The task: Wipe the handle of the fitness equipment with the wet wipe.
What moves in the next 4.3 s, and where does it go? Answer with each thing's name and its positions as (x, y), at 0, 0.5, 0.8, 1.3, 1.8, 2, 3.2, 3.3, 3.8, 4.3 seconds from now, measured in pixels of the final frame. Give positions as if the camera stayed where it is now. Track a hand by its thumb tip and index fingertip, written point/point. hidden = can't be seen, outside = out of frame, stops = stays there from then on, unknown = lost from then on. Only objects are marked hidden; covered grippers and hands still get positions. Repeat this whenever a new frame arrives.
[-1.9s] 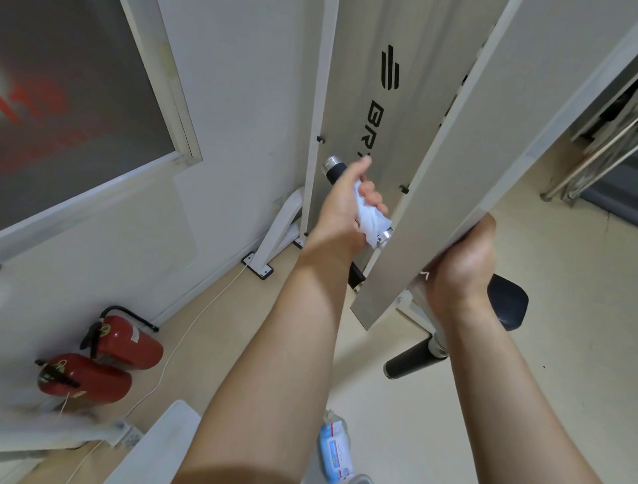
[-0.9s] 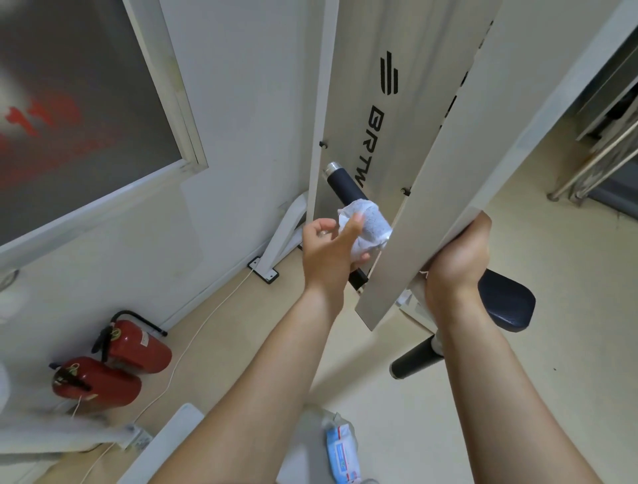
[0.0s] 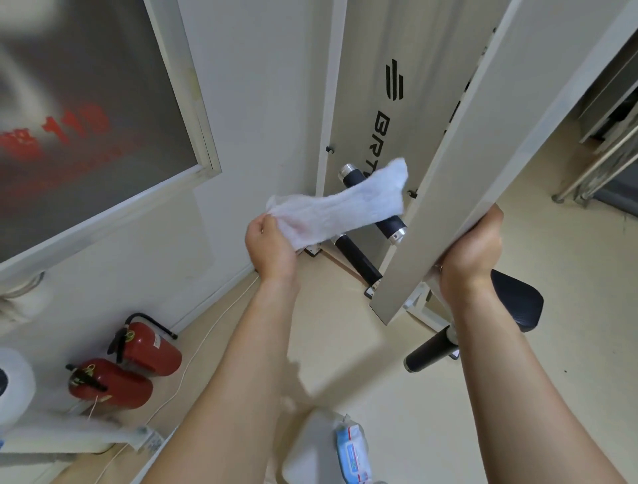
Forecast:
white wet wipe: (339, 210) (316, 255) (318, 271) (350, 261) (351, 260) (365, 256) (347, 246) (349, 244) (347, 250) (363, 269)
left hand: (276, 223)/(285, 217) (325, 251)/(320, 256) (327, 253)/(326, 249) (374, 224)/(365, 212) (359, 234)/(365, 253) (367, 231)/(369, 247) (346, 217)/(348, 226) (340, 216)/(345, 225) (343, 213)/(349, 230) (363, 233)/(356, 249)
right hand: (475, 201)/(455, 209) (340, 299)/(338, 273) (305, 287)/(305, 281) (335, 281)/(336, 281) (359, 303)/(353, 297) (418, 274)/(451, 260) (411, 203)/(452, 206) (410, 202)/(451, 204) (409, 203)/(450, 210) (414, 210)/(455, 213)

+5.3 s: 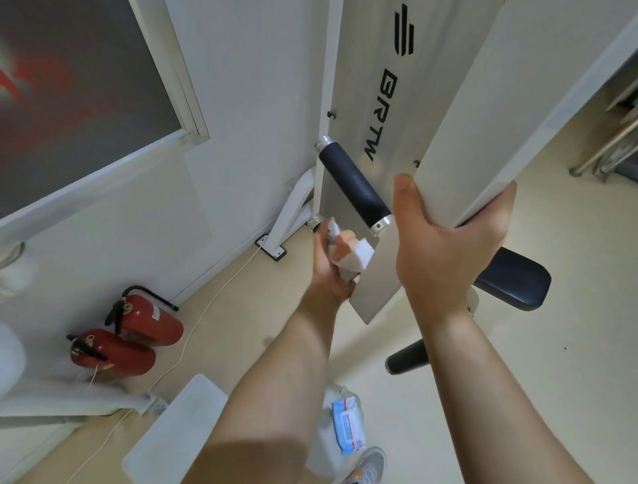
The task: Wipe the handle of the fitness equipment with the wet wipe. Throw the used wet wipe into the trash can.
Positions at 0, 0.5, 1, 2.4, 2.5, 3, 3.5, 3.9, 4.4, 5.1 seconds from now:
white wet wipe: (354, 255) (327, 236) (334, 234) (457, 469) outside outside outside outside outside (607, 46)
left hand: (344, 219)/(350, 243) (302, 200)/(327, 223) (316, 195)/(330, 217) (486, 434)/(467, 446) (557, 456)/(541, 462) outside outside outside outside (601, 42)/(603, 40)
right hand: (406, 181)/(457, 178) (396, 185)/(459, 181) (393, 182)/(456, 178) (490, 429)/(467, 383) (558, 456)/(511, 410) outside outside outside outside (602, 32)/(602, 30)

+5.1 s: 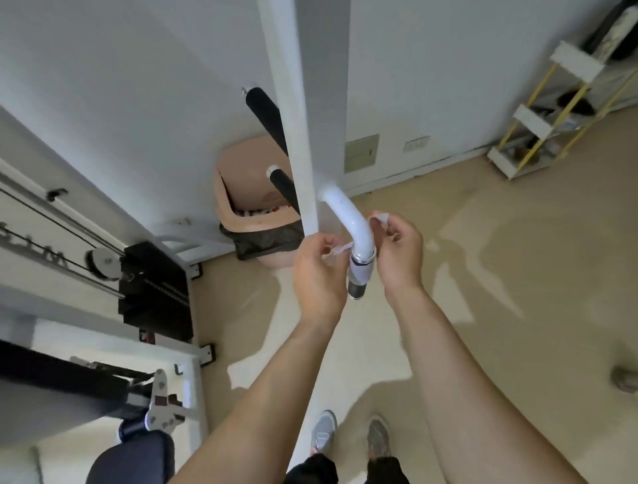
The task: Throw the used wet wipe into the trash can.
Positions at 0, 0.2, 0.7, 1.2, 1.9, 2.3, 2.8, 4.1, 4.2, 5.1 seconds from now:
white wet wipe: (359, 261) (360, 264) (334, 299) (329, 308) (339, 299) (344, 282) hidden hidden (351, 292) (231, 313)
left hand: (346, 248)/(341, 247) (342, 248)/(331, 251) (357, 212)/(345, 246) (358, 215)/(336, 244) (369, 210)/(344, 239) (380, 204)/(356, 226) (385, 202)/(360, 231) (388, 202)/(359, 227) (385, 198)/(356, 227) (210, 303)/(195, 311)
right hand: (373, 224)/(363, 220) (373, 240)/(365, 222) (318, 273)/(335, 273) (327, 298)/(333, 304) (337, 281)/(351, 287) (342, 259)/(355, 265) (343, 251)/(352, 252) (347, 257)/(358, 257) (345, 267)/(355, 268) (247, 280)/(244, 284)

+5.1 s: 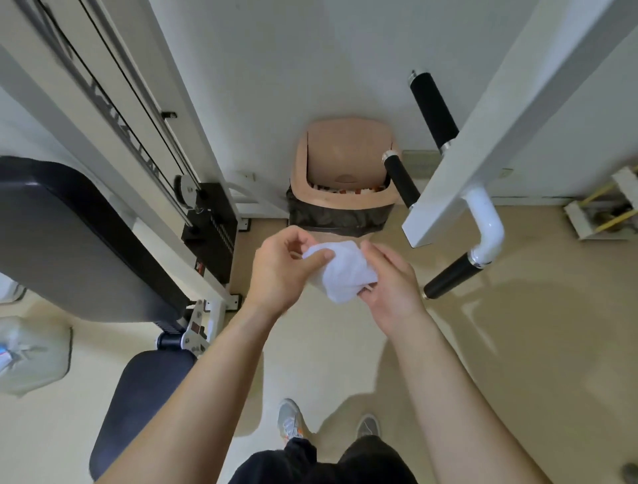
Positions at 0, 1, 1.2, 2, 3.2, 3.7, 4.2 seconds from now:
white wet wipe: (342, 268) (367, 145) (414, 105) (430, 127) (447, 113) (429, 74) (443, 92)
left hand: (329, 253)/(316, 255) (398, 71)/(392, 65) (473, 46)/(476, 34) (421, 82)/(415, 124) (444, 65)/(461, 101) (431, 31)/(454, 58) (465, 38)/(450, 67)
right hand: (363, 245)/(356, 248) (365, 178)/(365, 163) (393, 145)/(392, 137) (448, 168)/(488, 147) (476, 111)/(533, 116) (469, 113)/(525, 120) (473, 116)/(528, 123)

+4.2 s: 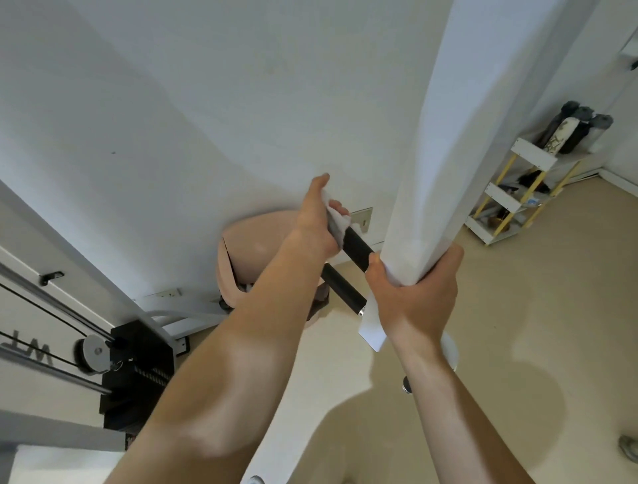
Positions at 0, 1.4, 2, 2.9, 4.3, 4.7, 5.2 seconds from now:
white wet wipe: (336, 222) (336, 220) (331, 207) (352, 229) (325, 243) (288, 297) (293, 299)
left hand: (337, 176)/(334, 202) (298, 191)/(359, 192) (290, 189)/(349, 189) (313, 213)/(376, 201) (306, 236)/(296, 259) (297, 265)/(285, 282) (286, 298)/(283, 291)
right hand: (371, 259)/(420, 255) (379, 252)/(428, 248) (384, 248)/(431, 245) (386, 252)/(434, 248) (378, 258)/(443, 234) (300, 314)/(318, 293) (321, 272)/(327, 268)

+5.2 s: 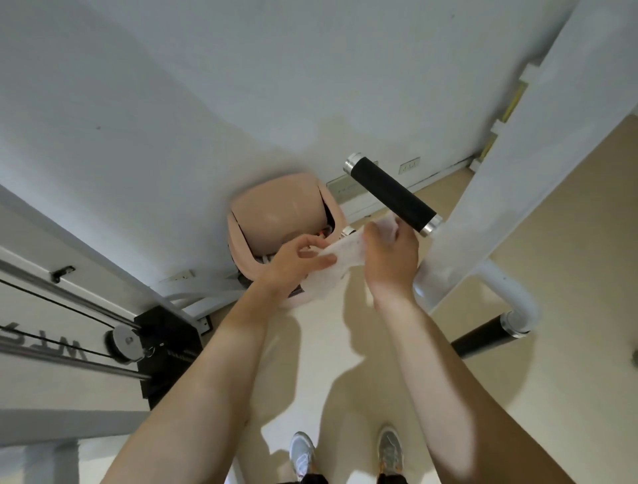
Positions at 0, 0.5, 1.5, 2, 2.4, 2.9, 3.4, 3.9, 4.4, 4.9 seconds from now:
white wet wipe: (344, 257) (366, 234) (369, 242) (374, 230) (411, 241) (426, 245) (424, 250) (330, 278) (279, 265) (280, 252)
left hand: (334, 259)/(328, 252) (341, 252)/(338, 257) (363, 214)/(371, 232) (372, 201)/(374, 216) (411, 213)/(409, 224) (430, 209)/(423, 225) (423, 219)/(428, 237) (321, 265)/(326, 267) (250, 274)/(255, 277) (256, 285)/(252, 290)
right hand: (375, 224)/(379, 219) (365, 233)/(379, 210) (443, 201)/(508, 195) (446, 197)/(511, 190) (454, 190)/(513, 183) (460, 181)/(521, 174) (466, 188)/(530, 177) (345, 313)/(338, 274) (283, 269)/(282, 263) (289, 270)/(298, 257)

